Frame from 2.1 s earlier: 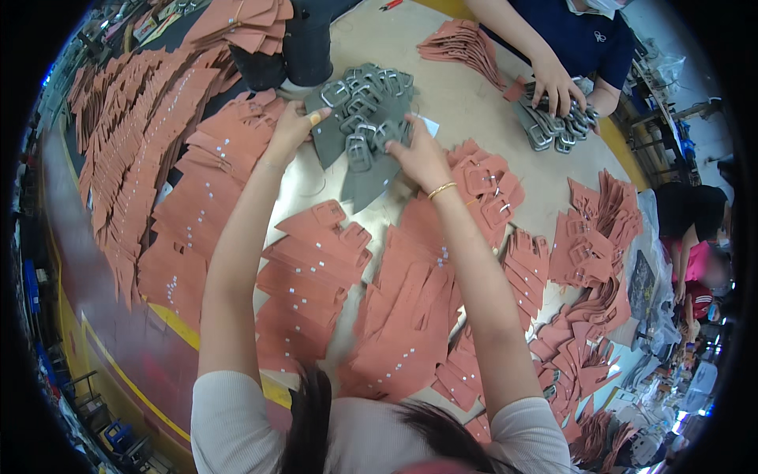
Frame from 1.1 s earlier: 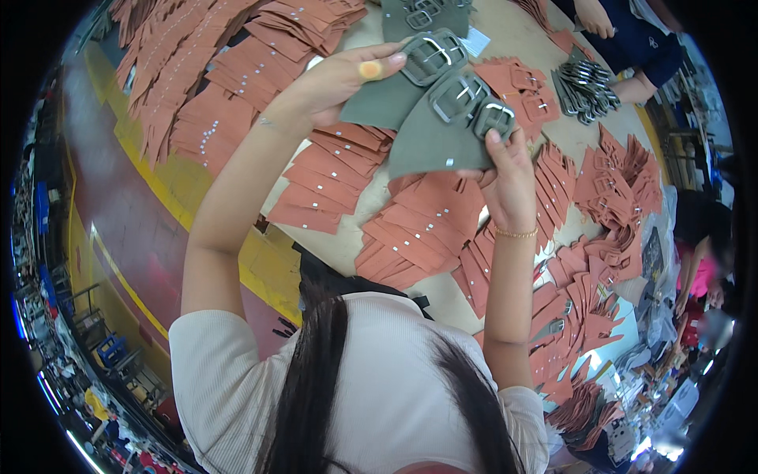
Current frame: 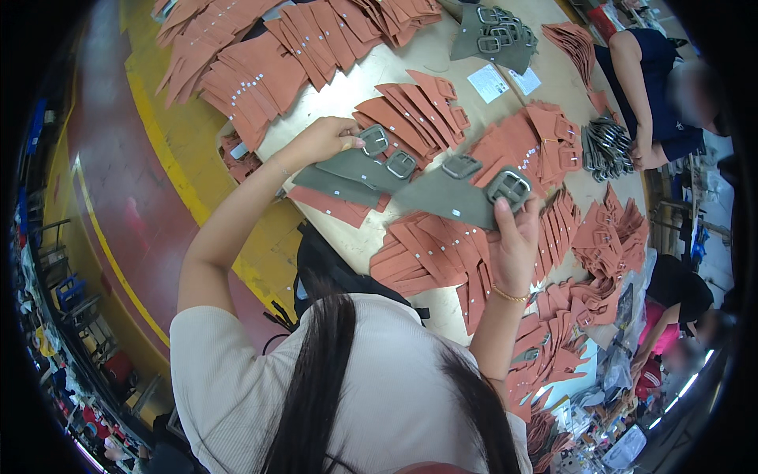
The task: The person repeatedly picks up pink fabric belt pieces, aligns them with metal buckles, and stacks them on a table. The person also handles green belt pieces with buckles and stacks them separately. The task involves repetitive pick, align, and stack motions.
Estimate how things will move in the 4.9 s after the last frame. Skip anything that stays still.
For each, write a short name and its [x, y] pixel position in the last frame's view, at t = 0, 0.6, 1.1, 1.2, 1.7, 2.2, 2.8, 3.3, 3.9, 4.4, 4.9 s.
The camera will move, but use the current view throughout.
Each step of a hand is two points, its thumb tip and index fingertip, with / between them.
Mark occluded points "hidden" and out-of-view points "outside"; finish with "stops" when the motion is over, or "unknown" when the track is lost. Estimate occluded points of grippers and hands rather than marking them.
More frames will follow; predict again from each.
green buckled belt piece: [456, 196] [384, 152] stops
green buckled belt piece: hidden hidden [475, 41] [481, 36] [432, 7] [545, 140] [516, 312] [538, 335] stops
green buckled belt piece: hidden hidden hidden hidden hidden hidden hidden [530, 354] [540, 307] [559, 332] [559, 332]
green buckled belt piece: hidden hidden hidden hidden hidden hidden hidden hidden [519, 287] [529, 309] [538, 279]
bunch of green buckled belt pieces: [495, 36] [495, 36] [495, 36] [499, 36] [482, 34] [590, 170] [571, 388] [491, 295] [446, 226] [454, 251] [445, 241]
left hand: [361, 148]/[353, 142] [365, 77]/[369, 71] [464, 22]/[455, 15] [467, 15]/[455, 9] outside [498, 78]/[507, 44] [488, 282]/[508, 262] [503, 237]/[516, 285] [470, 174]/[497, 213] [472, 203]/[491, 233] [466, 202]/[484, 226]
right hand: [503, 198]/[509, 185] [435, 164]/[448, 140] [508, 75]/[514, 69] [507, 65]/[519, 57] [491, 49]/[512, 45] [606, 189]/[617, 173] [561, 396]/[575, 388] [495, 330]/[524, 318] [529, 296]/[530, 296] [506, 294]/[526, 288] [541, 283]/[542, 281]

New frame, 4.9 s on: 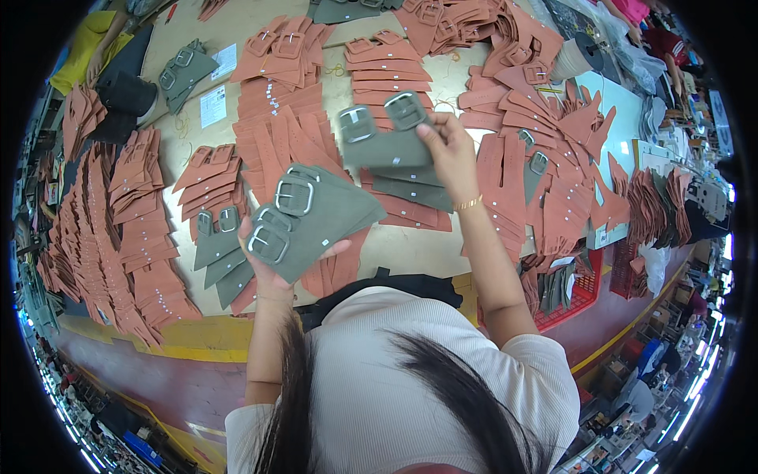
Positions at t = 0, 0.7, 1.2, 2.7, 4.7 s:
green buckled belt piece: [386, 141] [403, 138] stops
green buckled belt piece: [310, 225] [311, 219] [361, 139] [397, 120] [397, 120]
green buckled belt piece: hidden hidden [319, 214] [396, 101] [396, 101]
bunch of green buckled belt pieces: [296, 231] [298, 226] [311, 222] [320, 204] hidden
left hand: [241, 217]/[298, 185] [253, 212]/[288, 191] [254, 213]/[309, 183] [255, 190]/[315, 171] [184, 75]/[183, 94]
right hand: [418, 127]/[423, 121] [344, 210]/[347, 166] [396, 120]/[405, 115] [345, 191]/[350, 159] [210, 59]/[222, 47]

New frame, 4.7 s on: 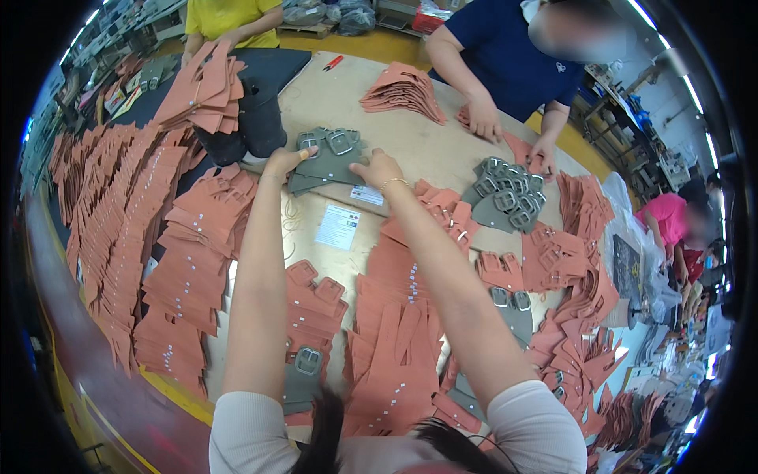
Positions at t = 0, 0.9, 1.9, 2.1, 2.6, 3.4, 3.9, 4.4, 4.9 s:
green buckled belt piece: [335, 164] [527, 266] [513, 304] stops
bunch of green buckled belt pieces: [313, 164] [350, 151] outside outside outside hidden hidden hidden hidden
green buckled belt piece: hidden hidden [388, 402] [367, 416] [304, 410] [289, 272] [271, 323] [470, 284] [508, 279]
left hand: [316, 150]/[298, 163] [330, 141]/[323, 134] [344, 422]/[363, 383] [288, 411]/[344, 394] [278, 399]/[309, 370] unknown
right hand: [357, 165]/[371, 160] [554, 274]/[556, 267] [427, 406]/[437, 338] [413, 431]/[424, 356] [346, 411]/[349, 382] [307, 271]/[314, 259] [293, 317]/[291, 300] [500, 276]/[497, 263] [528, 276]/[528, 269]

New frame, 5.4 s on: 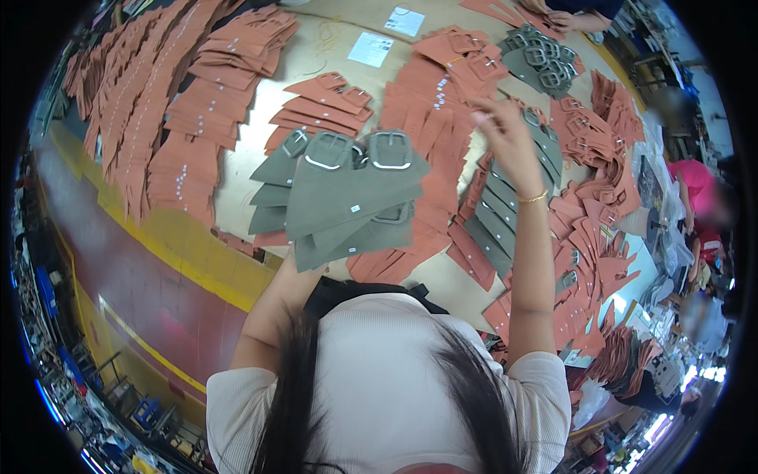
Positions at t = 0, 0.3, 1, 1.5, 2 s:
bunch of green buckled belt pieces: [353, 223] [315, 236] [249, 256] [259, 249] [250, 239]
green buckled belt piece: [349, 184] [305, 206] [297, 156] [272, 154] [272, 154]
green buckled belt piece: hidden hidden [246, 227] [269, 217] [308, 139]
left hand: [305, 174]/[351, 158] [266, 190]/[310, 163] [200, 232]/[243, 193] [213, 213]/[266, 182] [205, 217]/[243, 182]
right hand: [481, 124]/[474, 108] [338, 189]/[337, 142] [323, 147]/[342, 129] [285, 175]/[294, 136] [331, 129]/[350, 111]

